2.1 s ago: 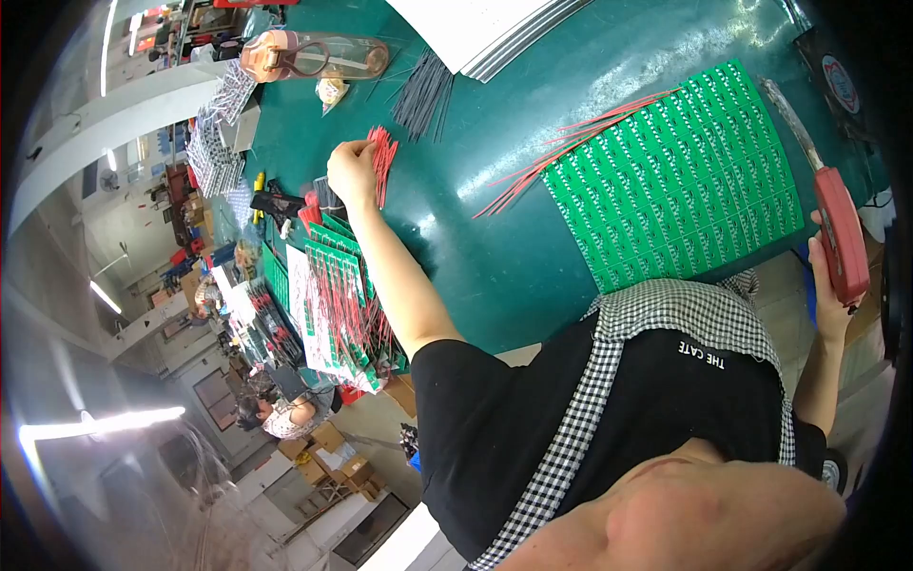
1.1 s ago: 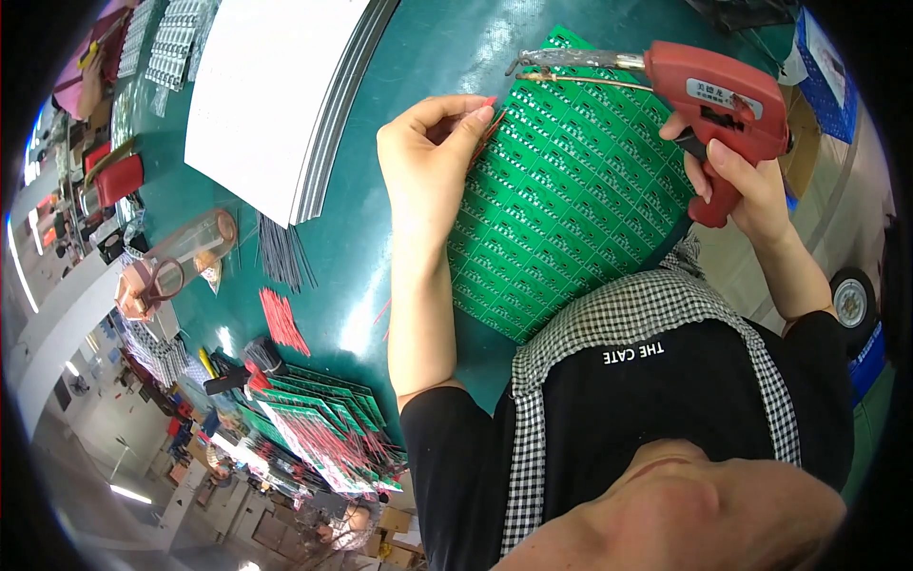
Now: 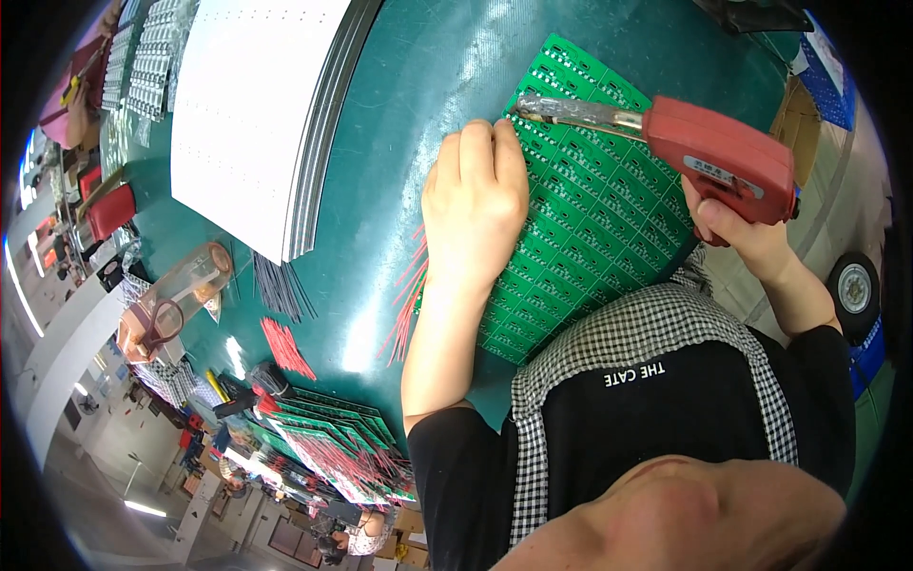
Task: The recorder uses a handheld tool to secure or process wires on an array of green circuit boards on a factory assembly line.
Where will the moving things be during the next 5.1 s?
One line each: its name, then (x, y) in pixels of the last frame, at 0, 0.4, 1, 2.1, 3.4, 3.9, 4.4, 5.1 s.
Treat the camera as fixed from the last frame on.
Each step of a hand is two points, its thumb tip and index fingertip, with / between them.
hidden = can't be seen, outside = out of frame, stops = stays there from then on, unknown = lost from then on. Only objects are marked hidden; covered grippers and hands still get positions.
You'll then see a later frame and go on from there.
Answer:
red soldering gun: (706, 151) (711, 154) (722, 132) (725, 138) (724, 117) (718, 118) (732, 112) (735, 111)
small bunch of red wires: (511, 114) (511, 111) (511, 107) (520, 97) (527, 78) stops
left hand: (501, 152)/(498, 127) (500, 155)/(497, 127) (497, 143)/(500, 114) (509, 136)/(510, 102) (513, 117)/(518, 84) stops
right hand: (700, 204)/(690, 186) (704, 210)/(681, 153) (718, 188)/(698, 124) (719, 199)/(696, 139) (720, 171)/(702, 140) (713, 170)/(706, 155) (731, 163)/(714, 129) (734, 166)/(714, 122)

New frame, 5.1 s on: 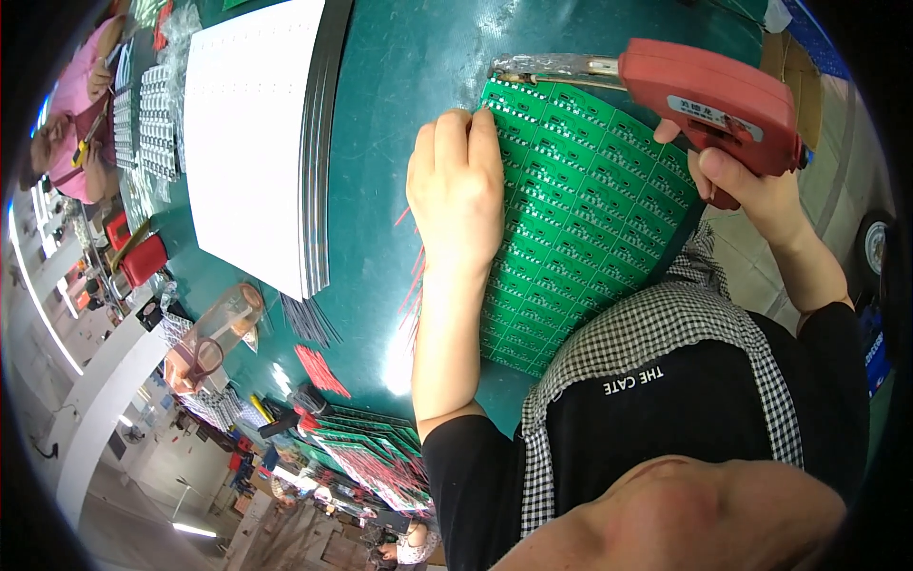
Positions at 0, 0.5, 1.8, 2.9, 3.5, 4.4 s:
red soldering gun: (696, 93) (691, 85) (719, 86) (797, 223) (794, 225) (789, 237)
small bunch of red wires: (482, 106) hidden (424, 210) stops
small bunch of black wires: (308, 320) (308, 320) (308, 320) (295, 278) (306, 320) (302, 343)
left hand: (485, 143)/(480, 113) (481, 96)/(473, 95) (472, 98)/(469, 101) (304, 282)/(296, 276) (302, 306)/(297, 301) (292, 322)/(293, 315)
right hand: (702, 154)/(677, 110) (699, 144)/(679, 112) (716, 136)/(694, 105) (774, 257)/(775, 205) (768, 259)/(768, 209) (763, 267)/(763, 221)

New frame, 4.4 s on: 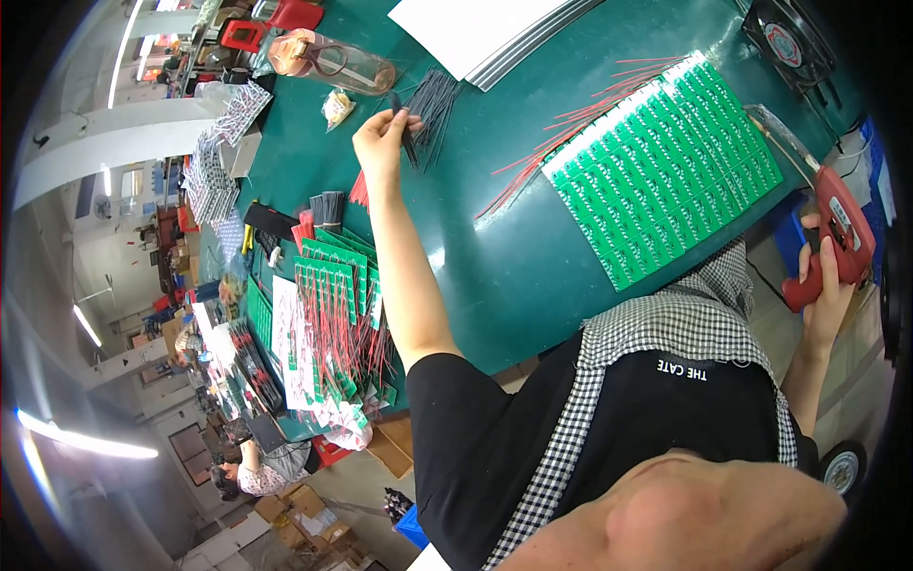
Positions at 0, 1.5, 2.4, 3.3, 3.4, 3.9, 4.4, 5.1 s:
red soldering gun: (842, 217) (727, 192) (688, 217) (691, 225) (690, 225) (707, 208) (707, 209) (703, 215)
small bunch of black wires: (404, 128) (546, 177) (542, 182) (547, 182) (548, 183) (550, 181) (547, 178) (550, 168)
left hand: (405, 114)/(409, 112) (561, 208)/(567, 196) (537, 206)/(544, 185) (540, 207)/(545, 185) (540, 207)/(545, 185) (539, 201)/(548, 183) (537, 206)/(541, 185) (553, 200)/(559, 176)
right hand: (825, 237)/(827, 207) (715, 245)/(712, 203) (671, 253)/(667, 230) (671, 265)/(671, 243) (669, 264)/(668, 240) (691, 248)/(686, 206) (693, 247)/(689, 206) (686, 253)/(682, 222)

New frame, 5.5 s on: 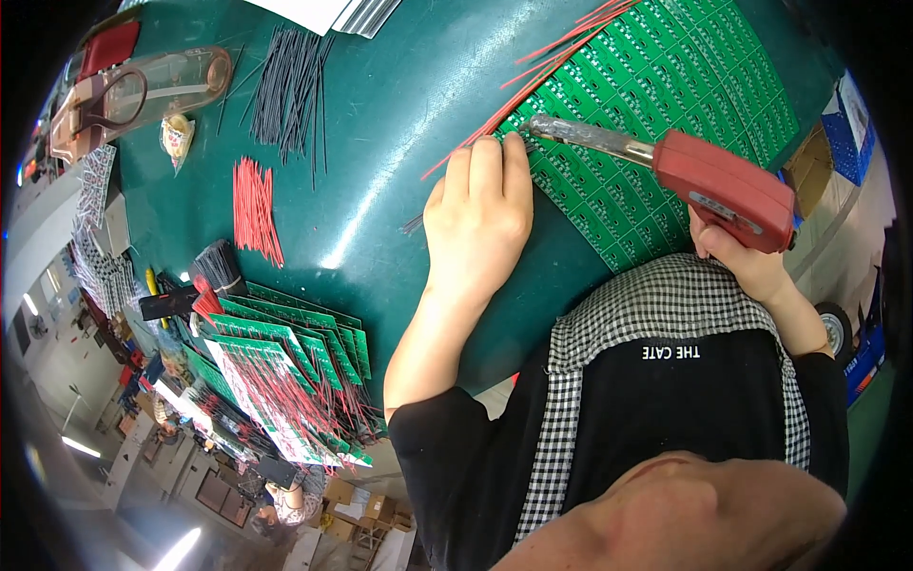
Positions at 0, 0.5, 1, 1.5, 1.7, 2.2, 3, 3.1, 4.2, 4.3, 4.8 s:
red soldering gun: (715, 183) (722, 183) (733, 168) (723, 172) (725, 171) (721, 165) (722, 161) (718, 162) (735, 146) (741, 149) (731, 154)
small bunch of black wires: (501, 141) (512, 138) (526, 134) (538, 130) (540, 126) (539, 129) (542, 128) (542, 128) (544, 114) (557, 113) (555, 114)
left hand: (506, 175)/(506, 138) (504, 175)/(504, 141) (520, 167)/(528, 133) (521, 156)/(525, 126) (521, 152)/(526, 122) (520, 154)/(523, 121) (519, 154)/(522, 121) (519, 154)/(522, 121) (522, 138)/(529, 104) (530, 135)/(537, 102) (531, 138)/(538, 104)
right hand: (698, 236)/(688, 195) (706, 237)/(694, 173) (719, 217)/(707, 165) (708, 224)/(702, 189) (712, 219)/(701, 174) (712, 217)/(703, 180) (712, 213)/(700, 163) (711, 213)/(698, 164) (729, 194)/(714, 152) (731, 195)/(717, 161) (723, 202)/(713, 172)

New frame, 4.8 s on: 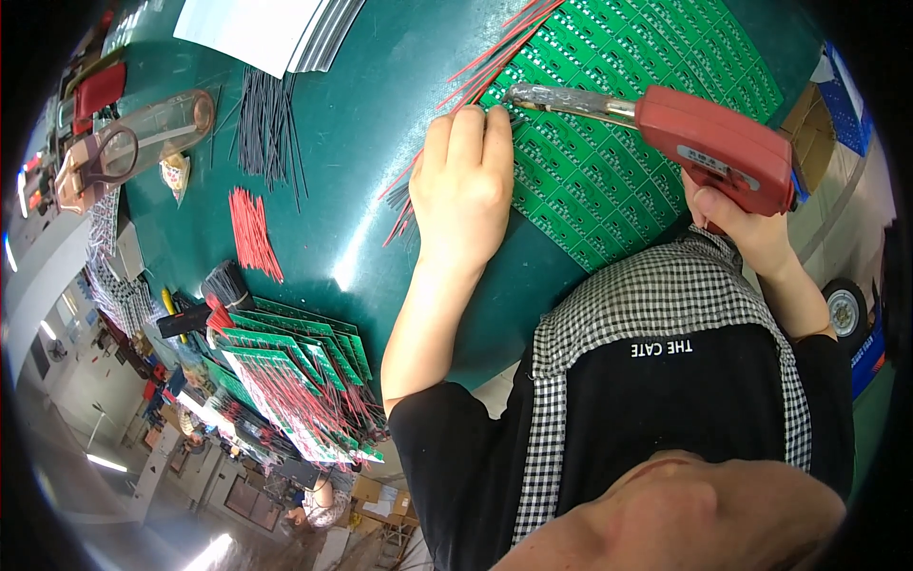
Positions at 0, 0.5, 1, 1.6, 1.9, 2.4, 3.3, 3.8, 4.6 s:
red soldering gun: (703, 140) (727, 126) (719, 124) (729, 123) (713, 137) (724, 130) (729, 118) (736, 116) (768, 112)
left hand: (493, 145)/(495, 111) (496, 140)/(495, 107) (509, 129)/(512, 94) (507, 131)/(509, 94) (508, 130)/(510, 94) (508, 130)/(510, 94) (518, 114)/(519, 77) (525, 114)/(524, 77) (514, 117)/(512, 80)
right hand: (697, 192)/(686, 160) (720, 178)/(700, 132) (711, 179)/(702, 159) (722, 173)/(704, 139) (707, 190)/(695, 144) (717, 182)/(700, 127) (717, 171)/(709, 143) (725, 166)/(714, 127) (757, 156)/(742, 108)

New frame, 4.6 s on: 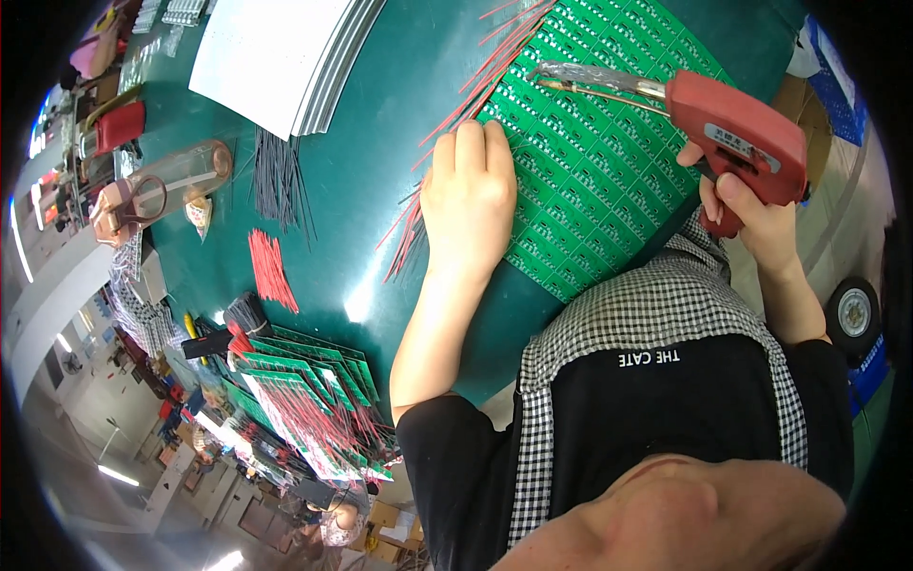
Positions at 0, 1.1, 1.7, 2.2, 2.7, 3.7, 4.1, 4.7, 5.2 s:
red soldering gun: (729, 126) (692, 128) (709, 125) (718, 112) (706, 114) (700, 119) (790, 119) hidden (766, 115)
left hand: (491, 161)/(487, 128) (507, 142)/(503, 111) (510, 142)/(507, 108) (515, 128)/(514, 96) (520, 122)/(518, 91) (518, 125)/(515, 92) (511, 121)/(522, 87) (503, 121)/(507, 91) (518, 121)/(523, 90)
right hand: (719, 173)/(703, 127) (685, 179)/(679, 152) (698, 173)/(685, 131) (708, 158)/(696, 118) (699, 165)/(696, 146) (695, 170)/(689, 134) (778, 165)/(769, 102) unknown

